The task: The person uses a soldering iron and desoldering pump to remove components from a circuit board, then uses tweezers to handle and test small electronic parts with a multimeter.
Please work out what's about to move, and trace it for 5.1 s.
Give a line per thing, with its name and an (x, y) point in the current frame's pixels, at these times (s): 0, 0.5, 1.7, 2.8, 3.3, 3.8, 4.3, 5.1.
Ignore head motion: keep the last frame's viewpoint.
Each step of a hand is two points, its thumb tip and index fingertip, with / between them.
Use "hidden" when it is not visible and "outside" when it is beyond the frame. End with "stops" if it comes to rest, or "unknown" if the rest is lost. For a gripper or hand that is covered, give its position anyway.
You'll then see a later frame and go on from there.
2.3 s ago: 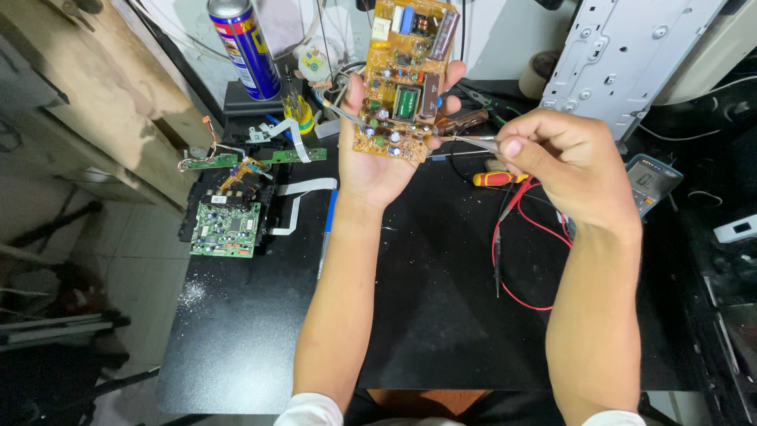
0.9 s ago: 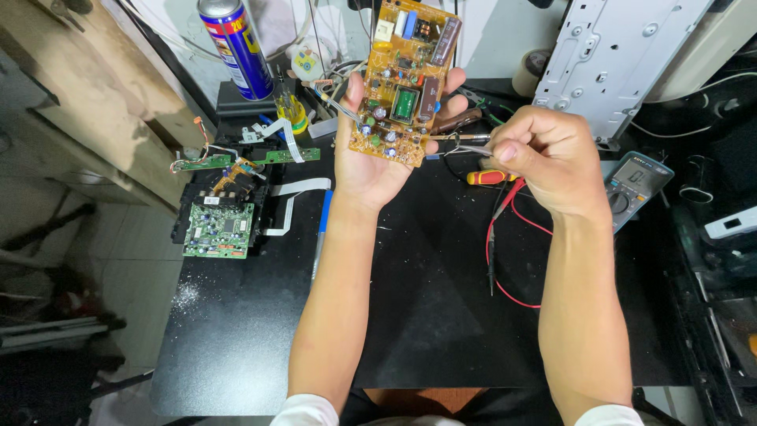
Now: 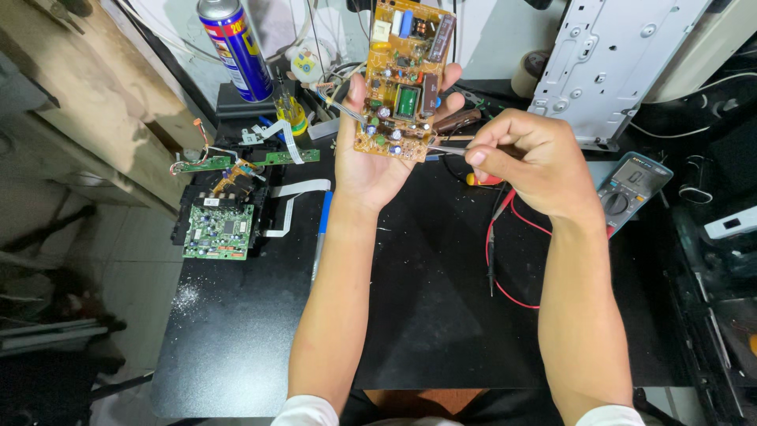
orange and green circuit board: (403, 80) (399, 75) (442, 227) (419, 245) stops
metal tweezers: (461, 151) (448, 156) (493, 180) (445, 229) stops
left hand: (347, 82)/(424, 60) (343, 75)/(421, 58) (437, 256)/(441, 203) (427, 237)/(410, 183) (428, 239)/(409, 181) (425, 236)/(408, 181) stops
right hand: (472, 153)/(477, 152) (462, 157)/(466, 158) (507, 181)/(499, 190) (455, 230)/(455, 237) stops

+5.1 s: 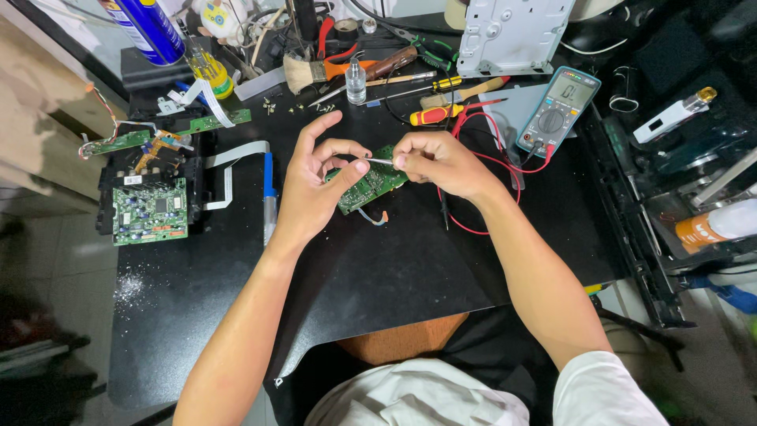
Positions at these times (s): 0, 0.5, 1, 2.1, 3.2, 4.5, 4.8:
metal tweezers: (388, 162) (388, 154) (380, 140) (376, 157) (389, 164) (398, 127) (386, 128)
small black diode: (364, 159) (358, 150) (373, 159) (357, 150) (364, 160) (343, 137) (335, 136)
left hand: (366, 166)/(341, 116) (356, 156)/(330, 114) (377, 169)/(357, 129) (359, 157)/(332, 118) (357, 170)/(363, 169) (334, 145)/(342, 147) (326, 145)/(334, 145)
right hand: (397, 160)/(398, 168) (397, 157)/(397, 165) (387, 151)/(385, 167) (389, 156)/(385, 176) (402, 159)/(410, 182) (402, 140)/(408, 133) (400, 142)/(395, 131)

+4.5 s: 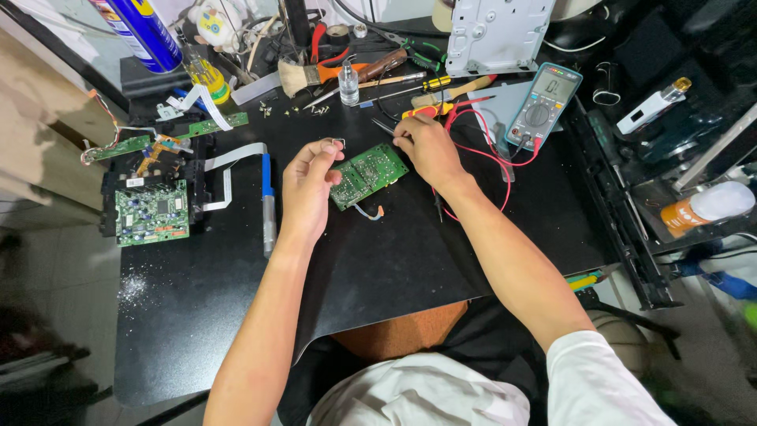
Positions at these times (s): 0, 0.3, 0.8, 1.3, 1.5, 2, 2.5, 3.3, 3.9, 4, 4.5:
metal tweezers: (390, 130) (379, 132) stops
small black diode: (338, 141) (330, 140) (330, 142) (333, 144) (334, 145) (335, 146) (393, 186) (413, 200) (379, 170) (370, 164) (363, 161)
red multimeter probe with lead: (451, 116) (451, 116) (444, 123) (437, 129) (434, 132) (414, 164) (428, 136) (490, 157) (385, 150) stops
black multimeter probe with lead: (438, 201) (438, 201) (438, 201) (438, 201) (438, 201) (410, 198) (462, 199) (469, 196) (469, 185) (459, 170) (365, 137)
left hand: (330, 149)/(338, 150) (322, 149)/(329, 149) (323, 150)/(330, 151) (325, 153)/(332, 152) (326, 154)/(333, 153) (328, 154)/(335, 154) (382, 187)/(392, 192) (403, 199)/(411, 205) (378, 178)/(383, 180) (369, 170)/(374, 169) (352, 167)/(359, 165)
right hand: (395, 143)/(401, 135) (393, 145)/(388, 134) (431, 124)/(423, 113) (444, 141)/(437, 136) (440, 132)/(434, 124) (427, 146)/(426, 135) (436, 126)/(431, 111) (476, 163)/(491, 170) (462, 176)/(473, 173) (455, 164)/(458, 173) (357, 127)/(362, 139)

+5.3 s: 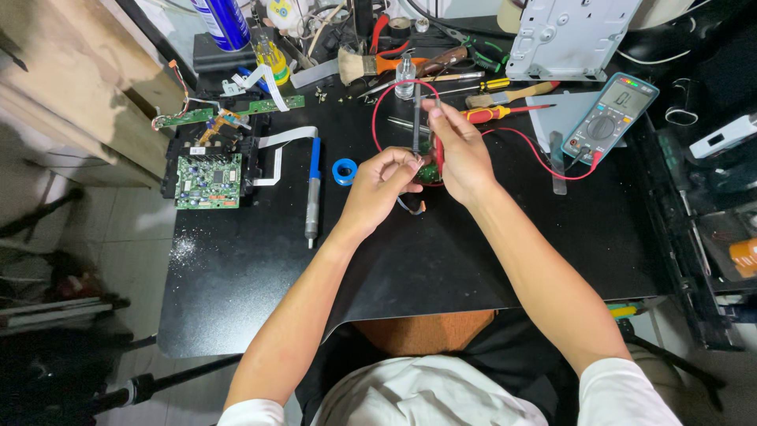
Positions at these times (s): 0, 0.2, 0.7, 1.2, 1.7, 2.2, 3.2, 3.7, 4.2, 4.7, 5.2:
small black diode: (420, 159) (420, 158) (413, 162) (401, 159) (393, 149) (382, 147) (385, 137) stops
red multimeter probe with lead: (439, 147) (439, 146) (430, 141) (428, 155) (425, 149) (428, 144) (426, 142) (421, 143) stops
left hand: (413, 162)/(420, 164) (416, 165)/(422, 166) (410, 165)/(415, 166) (400, 164)/(403, 164) (390, 154)/(393, 153) (371, 141)/(369, 145) (384, 145)/(374, 130) stops
right hand: (435, 111)/(423, 105) (437, 115)/(429, 106) (441, 113)/(436, 109) (423, 132)/(409, 131) (427, 134)/(417, 126) (437, 127)/(427, 118) (439, 126)/(426, 113) (435, 125)/(425, 114) (429, 128)/(419, 117) stops

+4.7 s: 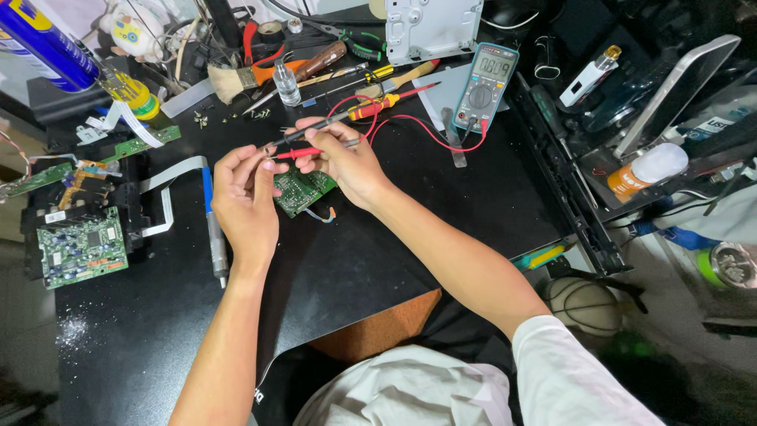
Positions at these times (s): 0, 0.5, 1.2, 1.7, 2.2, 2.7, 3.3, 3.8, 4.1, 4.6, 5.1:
small black diode: (269, 149) (268, 150) (266, 150) (268, 150) (267, 151) (269, 150) (268, 150) (263, 152) (264, 155) (269, 155) (279, 160)
red multimeter probe with lead: (305, 151) (307, 151) (307, 152) (307, 151) (306, 152) (307, 151) (307, 151) (331, 133) (383, 149) (405, 163) (396, 153)
black multimeter probe with lead: (312, 128) (311, 128) (309, 130) (310, 129) (309, 129) (311, 128) (310, 128) (328, 114) (370, 122) (376, 173) (369, 168)
left hand: (267, 163)/(254, 149) (267, 162)/(254, 148) (267, 161)/(252, 147) (268, 162)/(256, 148) (267, 161)/(253, 148) (269, 162)/(255, 149) (269, 161)/(255, 148) (263, 163)/(250, 147) (266, 166)/(261, 144) (269, 163)/(268, 146) (274, 166)/(276, 154)
right hand: (313, 134)/(301, 125) (314, 134)/(302, 125) (314, 135)/(300, 125) (315, 134)/(303, 124) (314, 133)/(301, 126) (315, 134)/(302, 126) (316, 132)/(302, 126) (333, 117)/(322, 112) (368, 117)/(362, 121) (375, 149)/(386, 134) (358, 126)/(360, 109)

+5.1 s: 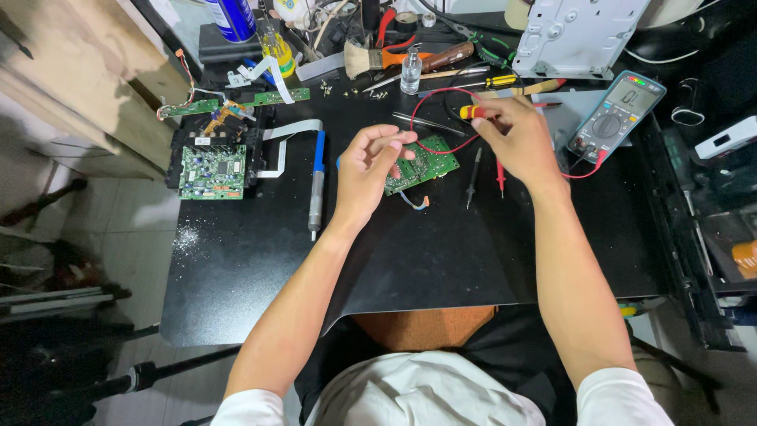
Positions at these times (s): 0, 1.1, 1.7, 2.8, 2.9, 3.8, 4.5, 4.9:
small black diode: (400, 138) outside outside outside outside outside (456, 8) outside
left hand: (394, 143)/(397, 132) outside outside (443, 11)/outside (447, 11)/outside (441, 11)/(449, 16) (440, 17)/(446, 26) (442, 12)/(447, 20)
right hand: (478, 124)/(484, 108) outside (476, 2)/outside (482, 1)/outside (481, 1)/outside (473, 14)/(472, 4) (468, 22)/outside (467, 17)/outside

